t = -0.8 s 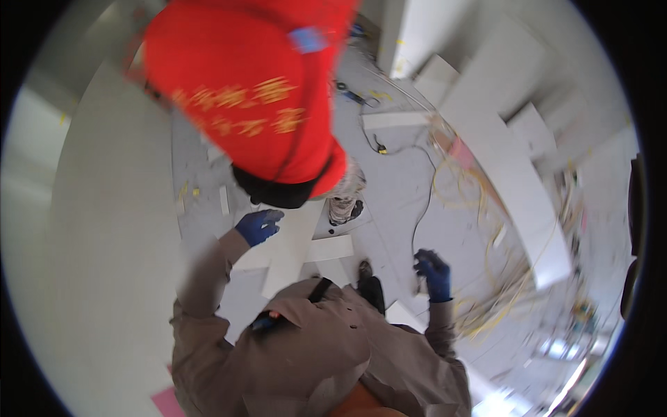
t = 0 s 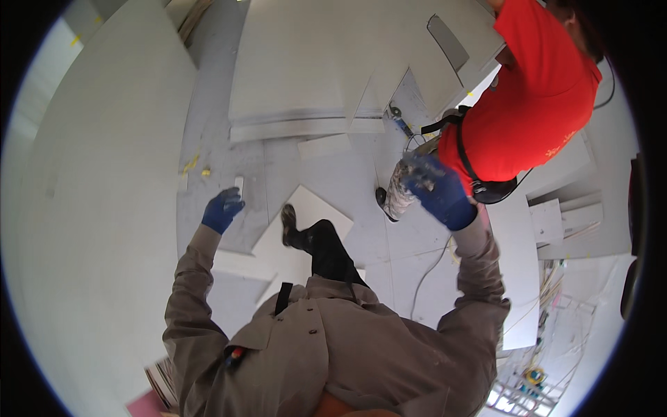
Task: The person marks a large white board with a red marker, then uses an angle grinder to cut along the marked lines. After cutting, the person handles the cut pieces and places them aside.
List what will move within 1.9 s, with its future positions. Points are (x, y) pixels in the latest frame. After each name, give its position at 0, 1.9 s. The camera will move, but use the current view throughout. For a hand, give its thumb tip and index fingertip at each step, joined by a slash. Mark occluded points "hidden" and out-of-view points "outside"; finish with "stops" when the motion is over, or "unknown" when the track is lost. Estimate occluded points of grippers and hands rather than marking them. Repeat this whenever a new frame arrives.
large white board with cutouts: (339, 57) (424, 65)
left hand: (236, 203)/(236, 190) outside
right hand: (405, 182)/(404, 162) (449, 75)/(447, 78)

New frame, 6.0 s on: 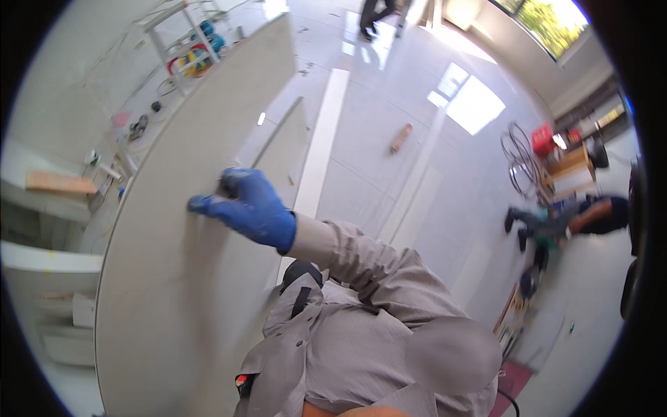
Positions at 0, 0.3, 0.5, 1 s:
large white board with cutouts: (188, 255) (269, 144) (302, 83) (360, 30)
left hand: (87, 402)/(100, 414) (103, 329)/(97, 326) (154, 182)/(149, 211) (271, 24)/(261, 30)
right hand: (201, 209)/(230, 211) (312, 100)/(308, 105) (358, 54)/(352, 58) (373, 17)/(369, 20)

